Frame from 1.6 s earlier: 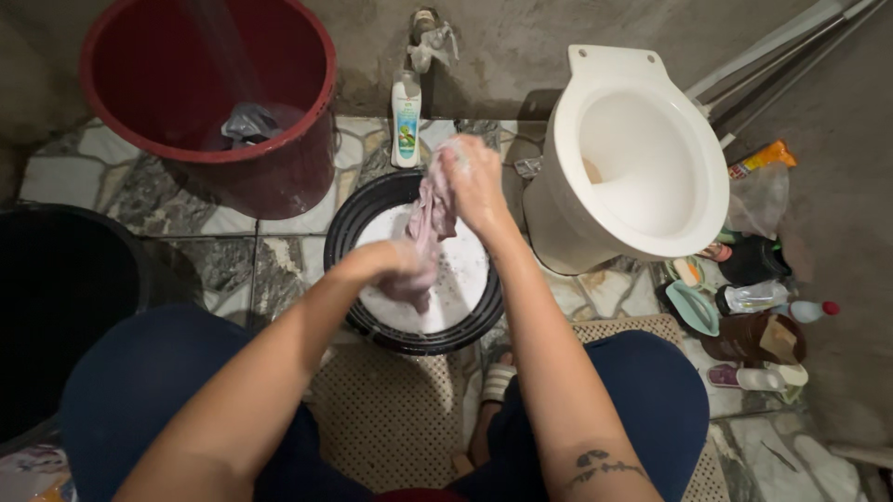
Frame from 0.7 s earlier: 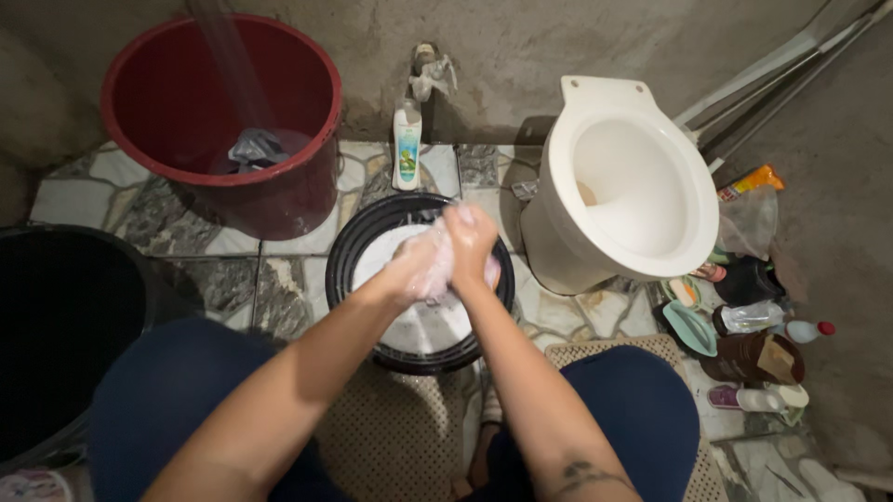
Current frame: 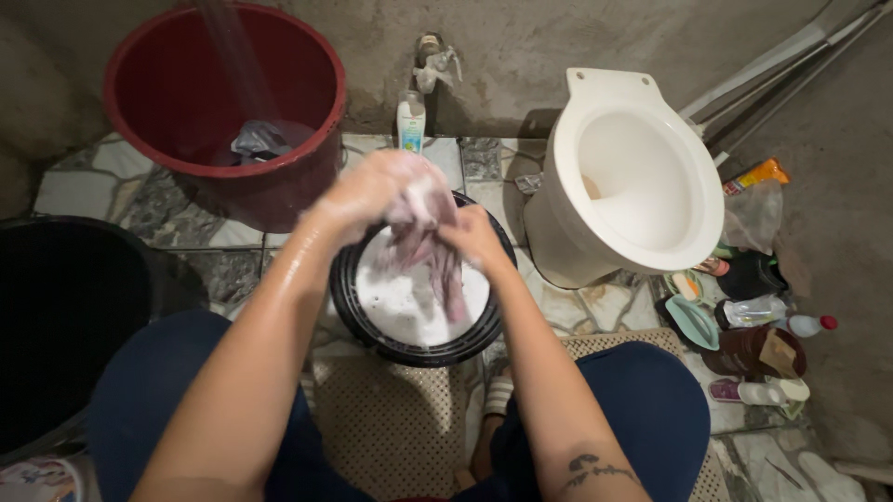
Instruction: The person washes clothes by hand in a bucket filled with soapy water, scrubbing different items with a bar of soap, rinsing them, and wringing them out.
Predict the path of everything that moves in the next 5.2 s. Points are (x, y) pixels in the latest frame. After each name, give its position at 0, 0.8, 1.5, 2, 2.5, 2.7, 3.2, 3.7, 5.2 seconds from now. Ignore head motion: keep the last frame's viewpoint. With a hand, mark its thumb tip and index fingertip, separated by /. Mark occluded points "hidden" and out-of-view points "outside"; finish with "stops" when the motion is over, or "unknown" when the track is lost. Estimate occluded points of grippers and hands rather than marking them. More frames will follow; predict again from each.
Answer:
pink garment: (426, 234) (437, 257) (450, 228) (415, 192) (400, 248) (434, 263) (444, 247) (430, 216) (439, 264)
left hand: (418, 178)/(437, 187) (444, 243)/(459, 244) (450, 237)/(440, 220) (334, 131)/(341, 121) (436, 223)/(447, 226) (444, 231)/(449, 237) (444, 210)/(460, 202) (414, 179)/(445, 195) (439, 225)/(457, 239)
right hand: (434, 232)/(433, 219) (449, 202)/(453, 204) (461, 172)/(453, 172) (478, 189)/(462, 184) (406, 227)/(415, 223) (448, 196)/(461, 204) (451, 218)/(451, 203) (443, 191)/(439, 176) (447, 206)/(454, 195)

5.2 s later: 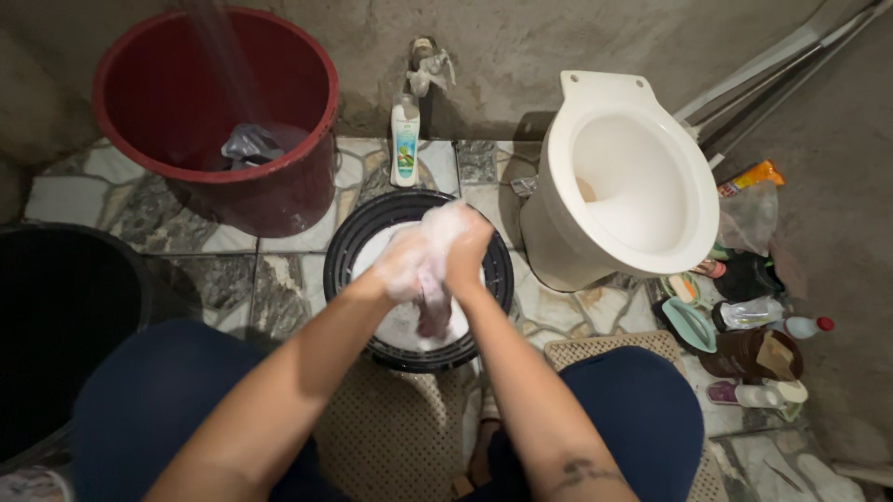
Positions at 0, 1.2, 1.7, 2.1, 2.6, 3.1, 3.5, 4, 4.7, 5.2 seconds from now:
pink garment: (435, 268) (408, 253) (438, 215) (417, 219) (410, 251) (439, 205) (404, 179) (400, 254) (421, 256) (434, 266)
left hand: (435, 229)/(453, 242) (428, 217)/(451, 228) (430, 179)/(451, 181) (394, 178)/(398, 171) (439, 215)/(459, 229) (401, 137)/(424, 140) (350, 144)/(344, 115) (424, 226)/(432, 235) (395, 235)/(379, 242) (431, 231)/(451, 241)
right hand: (443, 210)/(450, 199) (425, 214)/(422, 205) (464, 199)/(455, 208) (464, 198)/(453, 202) (414, 236)/(412, 231) (499, 188)/(454, 193) (495, 197)/(472, 193) (413, 242)/(415, 222) (500, 199)/(486, 194) (450, 214)/(453, 209)

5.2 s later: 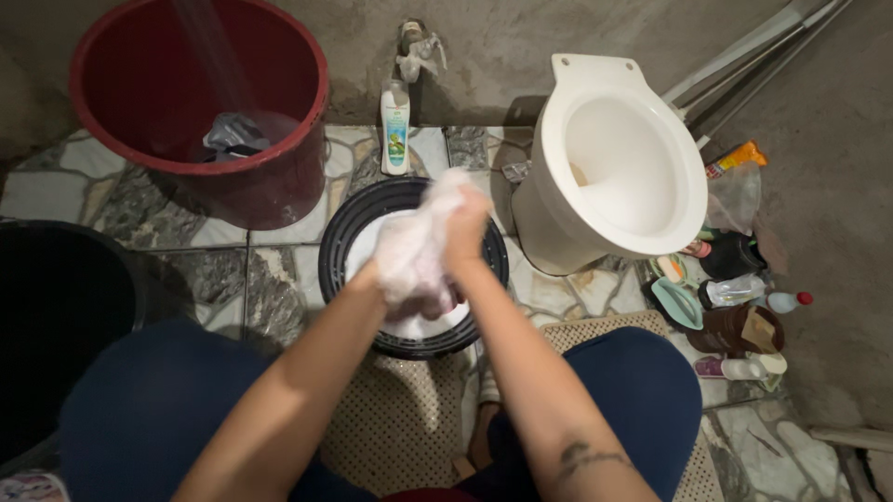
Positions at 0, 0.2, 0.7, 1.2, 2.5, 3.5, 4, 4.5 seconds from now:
pink garment: (426, 251) (418, 255) (459, 218) (416, 196) (408, 174) (414, 235) (435, 206) (437, 260)
left hand: (423, 216)/(443, 226) (424, 210)/(443, 223) (464, 222)/(458, 244) (372, 159)/(386, 159) (390, 171)/(375, 136) (427, 217)/(419, 206) (452, 238)/(446, 236) (454, 286)/(461, 288)
right hand: (441, 198)/(444, 194) (419, 216)/(421, 215) (485, 159)/(483, 168) (487, 162)/(466, 163) (472, 167)/(452, 154) (440, 190)/(432, 195) (453, 167)/(442, 167) (454, 188)/(444, 182)

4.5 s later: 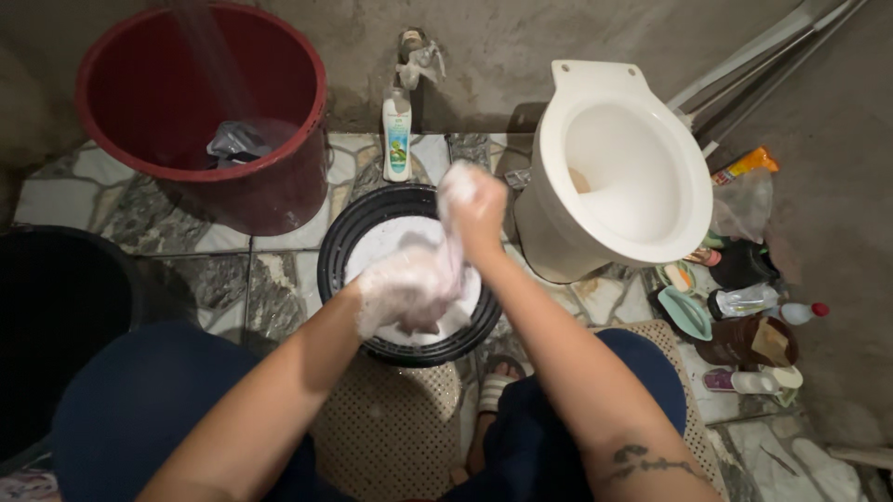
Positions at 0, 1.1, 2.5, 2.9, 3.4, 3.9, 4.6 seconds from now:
pink garment: (441, 268) (356, 135) (413, 216) (396, 228) (441, 245) (418, 214) (431, 244)
left hand: (458, 294)/(465, 296) (346, 86)/(382, 80) (434, 182)/(446, 197) (426, 193)/(441, 187) (468, 287)/(464, 281) (434, 186)/(432, 192) (456, 224)/(467, 238)
right hand: (457, 194)/(448, 189) (416, 223)/(408, 177) (414, 217)/(411, 179) (395, 218)/(389, 194) (442, 184)/(444, 179) (451, 193)/(429, 178) (415, 213)/(412, 206)

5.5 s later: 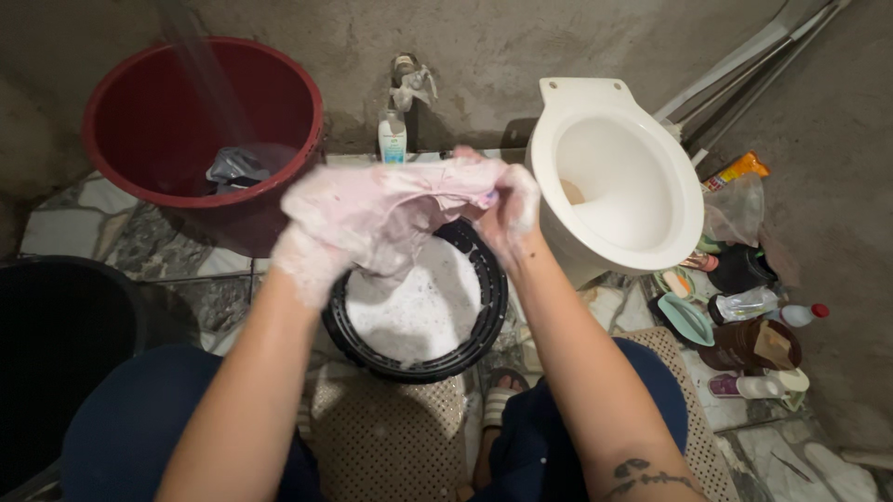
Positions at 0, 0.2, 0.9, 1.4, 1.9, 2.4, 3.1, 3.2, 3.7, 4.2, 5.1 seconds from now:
pink garment: (398, 206) (394, 254) (399, 242) (411, 262) (446, 271) (416, 234) (385, 238) (423, 262) (399, 258) (400, 202) (450, 220)
left hand: (366, 177)/(393, 193) (433, 236)/(452, 252) (410, 204)/(421, 224) (441, 257)/(444, 262) (452, 359)/(454, 353) (441, 251)/(448, 246) (441, 233)/(448, 221) (447, 251)/(450, 240) (427, 234)/(444, 234) (368, 155)/(415, 170) (472, 256)/(458, 218)
right hand: (492, 179)/(469, 160) (421, 210)/(412, 203) (422, 248)/(410, 214) (390, 256)/(394, 244) (448, 177)/(443, 179) (458, 177)/(435, 190) (375, 229)/(384, 229) (416, 220)/(421, 227) (441, 263)/(426, 188) (443, 216)/(431, 183) (462, 195)/(426, 188)

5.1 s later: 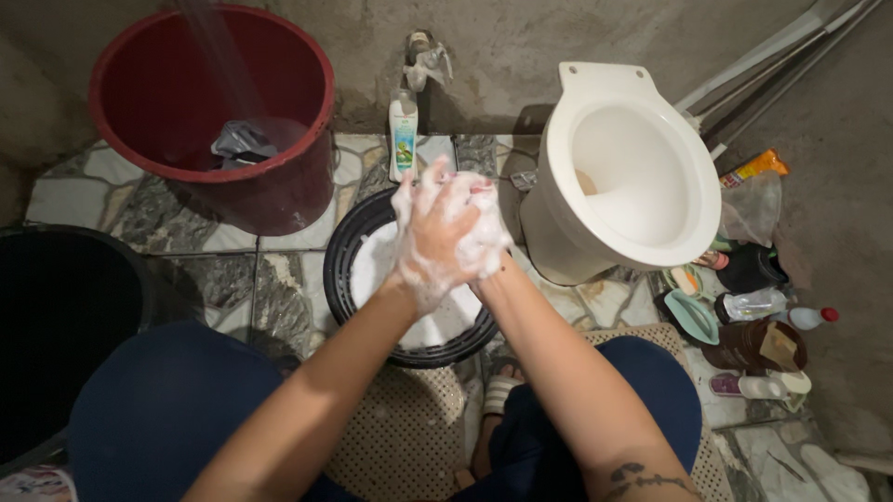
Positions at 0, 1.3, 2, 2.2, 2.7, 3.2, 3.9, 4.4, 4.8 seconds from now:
pink garment: (467, 216) (441, 243) (409, 230) (344, 183) (77, 195) stops
black garment: hidden hidden hidden hidden hidden (37, 363) outside (412, 232) (409, 264)
left hand: (484, 251)/(472, 212) (470, 236)/(465, 215) (431, 185)/(416, 172) (383, 152)/(366, 138) (103, 168)/(122, 177) (117, 379)/(54, 331) outside (388, 178)/(373, 168) (346, 248)/(332, 240)
right hand: (474, 186)/(437, 178) (463, 212)/(428, 214) (446, 185)/(416, 194) (379, 152)/(385, 158) (206, 166)/(202, 150) (30, 345)/(6, 335) (84, 257)/(86, 156) (443, 213)/(444, 192) (436, 255)/(436, 245)

